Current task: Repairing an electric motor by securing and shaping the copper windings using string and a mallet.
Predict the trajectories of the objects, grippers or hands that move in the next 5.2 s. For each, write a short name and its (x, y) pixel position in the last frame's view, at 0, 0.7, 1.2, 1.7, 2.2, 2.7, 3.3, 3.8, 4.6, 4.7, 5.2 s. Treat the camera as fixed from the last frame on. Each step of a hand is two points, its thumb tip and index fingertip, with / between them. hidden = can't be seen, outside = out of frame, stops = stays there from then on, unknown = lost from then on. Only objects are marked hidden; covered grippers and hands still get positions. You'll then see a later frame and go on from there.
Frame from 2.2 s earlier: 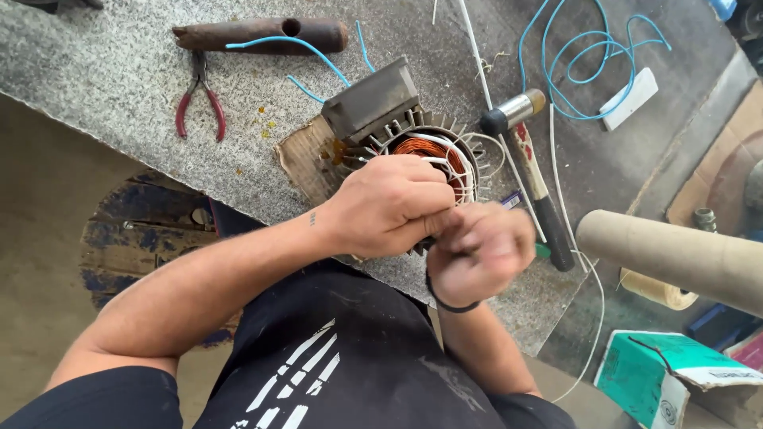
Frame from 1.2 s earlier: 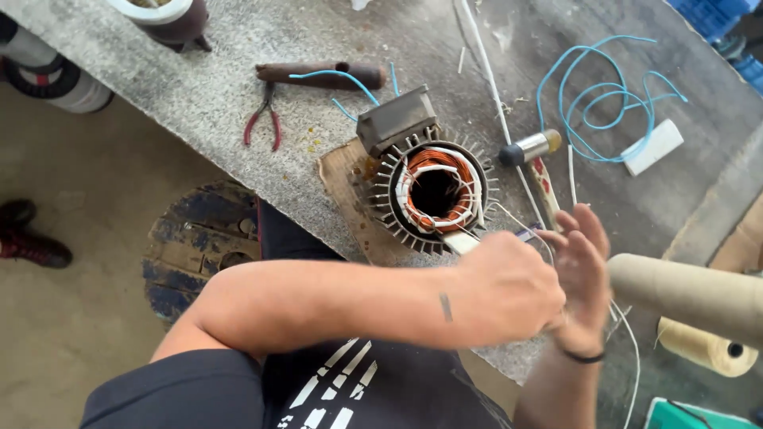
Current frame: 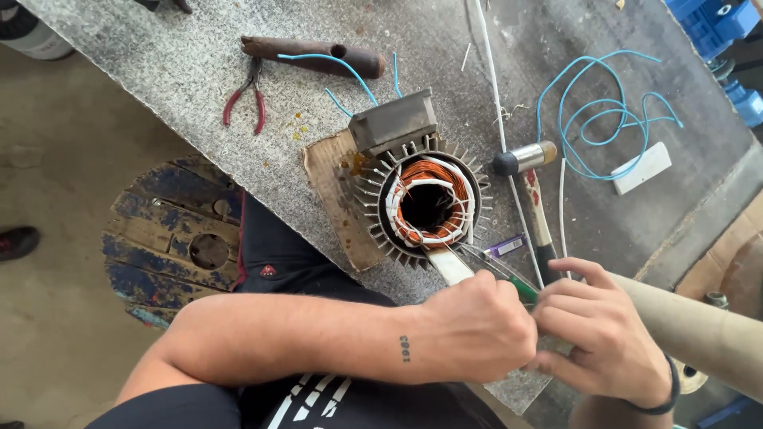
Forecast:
rusty tapered metal tool with a hole: (315, 56) (315, 56) (315, 56) (315, 56) (362, 29) (541, 239) (529, 253) (502, 275) (486, 272) (481, 267) (474, 273)
mallet with black and yellow faces: (536, 212) (536, 212) (536, 212) (536, 212) (536, 212) (536, 212) (536, 212) (536, 212) (571, 198) (592, 182) (630, 115)
white lacing string: (501, 265) (514, 254) (519, 298) (573, 291) (580, 315) (549, 299) (575, 357) (547, 368) (539, 262) (529, 259) (513, 268)
left hand: (515, 332)/(499, 337) (526, 312)/(537, 284) (514, 296)/(510, 294) (521, 325)/(522, 316) (520, 306)/(504, 312) (530, 322)/(518, 323) (516, 337)/(510, 334) (521, 342)/(516, 338) (513, 339)/(524, 318) (504, 329)/(520, 310) (515, 351)/(517, 327)
right hand: (529, 356)/(546, 336) (628, 315)/(574, 321) (605, 375)/(578, 364) (462, 40)/(447, 50) (386, 44)/(392, 27) (597, 305)/(599, 245) (539, 294)/(519, 246) (501, 314)/(524, 277) (560, 200)/(571, 197) (580, 189)/(593, 183) (607, 134)/(592, 97)

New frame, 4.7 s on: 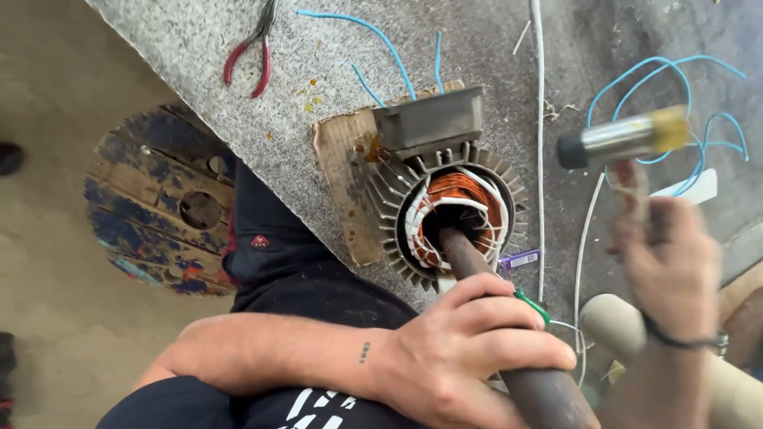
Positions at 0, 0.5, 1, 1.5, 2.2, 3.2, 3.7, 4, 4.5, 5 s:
rusty tapered metal tool with a hole: (513, 334) (505, 335) (497, 363) (494, 364) (486, 337) (472, 326) (476, 332) (477, 335) (505, 387) (513, 393)
mallet with black and yellow faces: (634, 209) (717, 159) (699, 207) (717, 260) (676, 236) (615, 251) (659, 265) (616, 244) (559, 216) (543, 218)
white lacing string: (570, 327) (544, 328) (534, 352) (529, 342) (504, 311) (495, 312) (509, 306) (532, 306) (531, 327) (649, 390)
left hand: (525, 412)/(544, 383) outside/(536, 399) outside/(533, 413) outside/(530, 415) outside outside outside/(566, 412) outside/(551, 423) outside outside
right hand: (621, 217)/(638, 213) (695, 180)/(687, 127) (713, 261)/(729, 133) (682, 285)/(697, 216) (673, 261)/(680, 196) (632, 284)/(619, 218) (660, 271)/(630, 294) unknown

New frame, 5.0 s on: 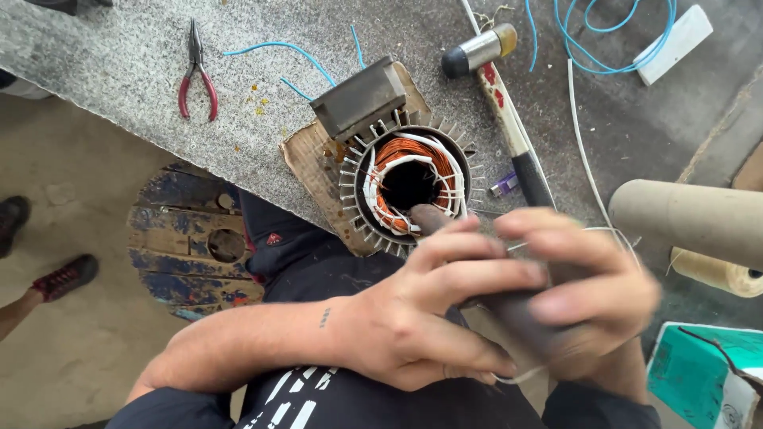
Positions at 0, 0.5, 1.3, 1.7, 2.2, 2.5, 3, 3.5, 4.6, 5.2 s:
finned motor stator with copper windings: (409, 182) (409, 182) (400, 202) (388, 152) (397, 148) (401, 147) (425, 163) (412, 165) (399, 171) (399, 171)
rusty tapered metal tool with a hole: (501, 292) (580, 58) (532, 89) stops
flat wedge wrapped in white tape: (428, 255) (428, 255) (456, 282) hidden hidden hidden (542, 266) (489, 237) (610, 92) (610, 92)
white lacing string: (596, 231) (545, 310) (498, 168) (491, 182) (487, 187) (503, 209) (540, 226) (535, 225) (574, 341) (455, 318)
left hand: (491, 375)/(505, 368) (498, 390)/(497, 380) (459, 191)/(467, 201) (426, 184)/(453, 209) (420, 202)/(438, 213) (436, 216)/(449, 233) (498, 258)/(490, 251) (498, 269)/(496, 253) (532, 292)/(533, 324) (423, 223)/(422, 212)
right hand: (570, 320)/(568, 316) (617, 112)/(685, 91) (491, 255)/(449, 274) (470, 241)/(459, 275) (482, 248)/(486, 261) (496, 253)/(479, 269) (715, 319)/(618, 320) (560, 220)/(505, 245) (475, 240)/(473, 235) (447, 276)/(452, 274)

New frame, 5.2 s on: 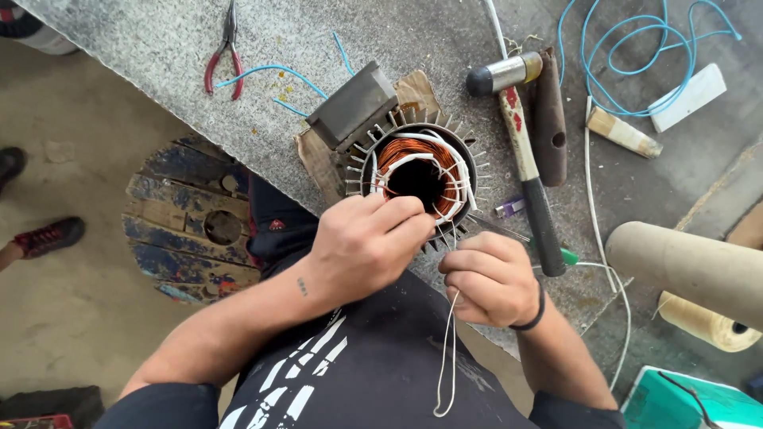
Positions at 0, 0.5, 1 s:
white lacing string: (449, 328) (427, 330) (466, 254)
right hand: (446, 285)/(450, 285) (431, 297)/(433, 285) (483, 251)/(472, 243)

